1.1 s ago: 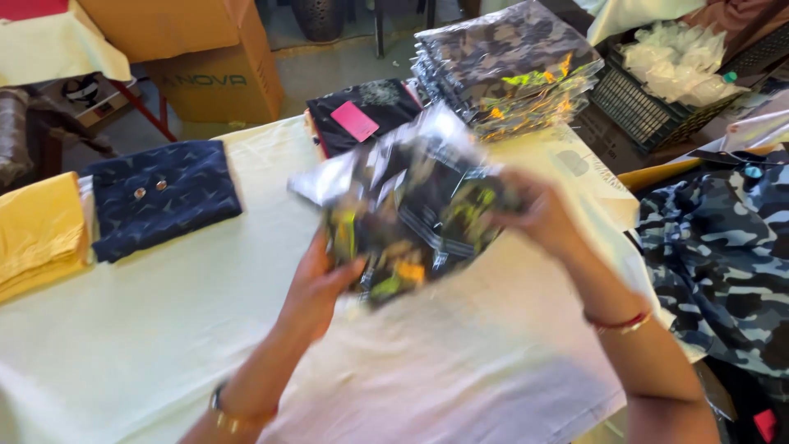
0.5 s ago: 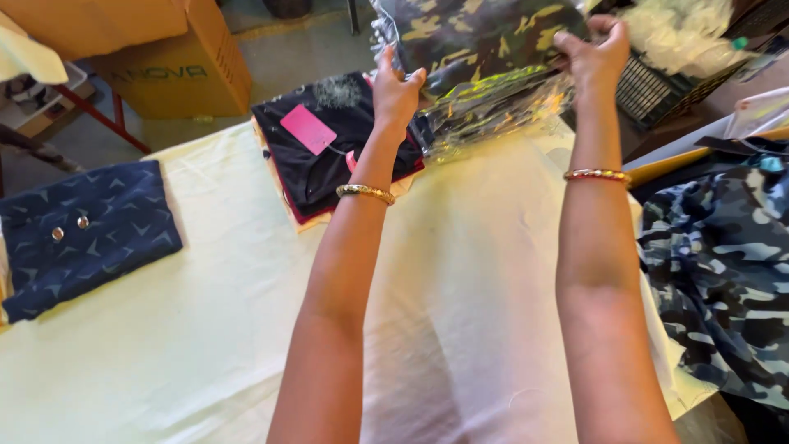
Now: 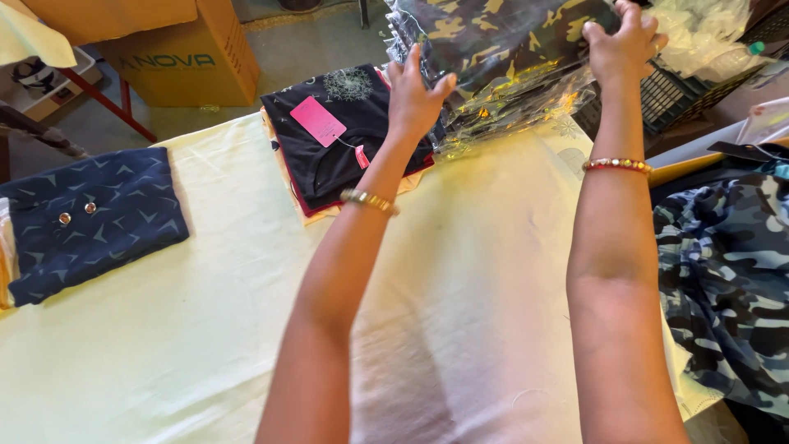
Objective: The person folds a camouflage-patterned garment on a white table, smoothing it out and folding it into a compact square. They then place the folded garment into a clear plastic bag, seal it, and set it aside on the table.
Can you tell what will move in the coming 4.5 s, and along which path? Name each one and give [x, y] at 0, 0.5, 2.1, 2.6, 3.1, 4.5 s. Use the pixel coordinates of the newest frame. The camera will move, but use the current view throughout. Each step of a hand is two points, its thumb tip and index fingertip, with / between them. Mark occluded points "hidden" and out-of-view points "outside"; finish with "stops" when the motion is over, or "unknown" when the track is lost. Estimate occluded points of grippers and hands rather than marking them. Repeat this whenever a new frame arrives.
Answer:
blue camouflage garment: [727, 284] [727, 284] [727, 284] [727, 284] [727, 284] outside
left hand: [452, 85]/[415, 47] [305, 367]/[300, 311] outside outside outside outside/[350, 408]
right hand: [587, 35]/[621, 9] [513, 299]/[512, 260] outside unknown

